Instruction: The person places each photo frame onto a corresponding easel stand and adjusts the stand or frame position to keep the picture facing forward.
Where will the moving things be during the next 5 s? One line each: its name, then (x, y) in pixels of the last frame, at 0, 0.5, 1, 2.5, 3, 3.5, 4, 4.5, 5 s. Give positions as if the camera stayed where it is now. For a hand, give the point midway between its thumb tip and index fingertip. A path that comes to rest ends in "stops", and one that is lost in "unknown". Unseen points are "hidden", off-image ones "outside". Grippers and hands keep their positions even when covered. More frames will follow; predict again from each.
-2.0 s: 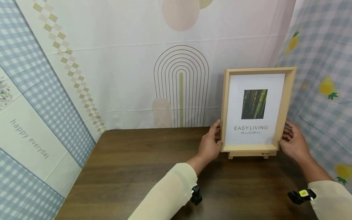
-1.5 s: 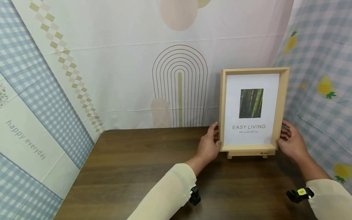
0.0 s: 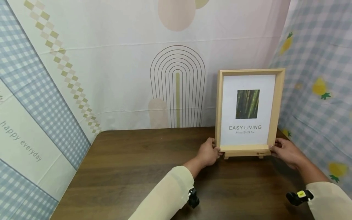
wooden photo frame with forest print: (247, 111) (247, 111) (246, 111) (236, 112) (233, 112) (229, 113) (226, 114) (222, 114) (218, 114)
small wooden easel stand: (247, 154) (247, 155) (248, 155) (239, 157) (236, 157) (232, 158) (228, 159) (226, 159) (223, 160)
left hand: (219, 145) (219, 145) (219, 145) (209, 147) (206, 148) (202, 148) (199, 149) (196, 149) (193, 150)
right hand: (271, 143) (270, 143) (270, 143) (260, 145) (256, 146) (253, 146) (249, 147) (246, 147) (243, 147)

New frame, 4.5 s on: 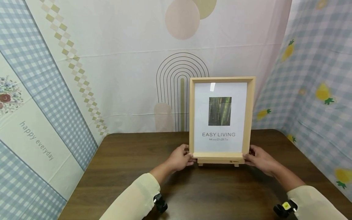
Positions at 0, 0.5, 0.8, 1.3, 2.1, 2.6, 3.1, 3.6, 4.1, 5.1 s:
wooden photo frame with forest print: (220, 118) (216, 118) (214, 118) (210, 118) (204, 119) (201, 119) (198, 119) (195, 119) (192, 119) (186, 120)
small wooden easel stand: (220, 161) (217, 162) (215, 162) (211, 162) (206, 163) (202, 163) (199, 163) (196, 163) (193, 164) (189, 164)
left hand: (193, 152) (190, 152) (188, 152) (184, 152) (179, 153) (175, 153) (173, 153) (170, 154) (167, 154) (162, 154)
right hand: (244, 151) (241, 151) (238, 151) (234, 151) (228, 152) (225, 152) (222, 152) (220, 152) (217, 152) (213, 152)

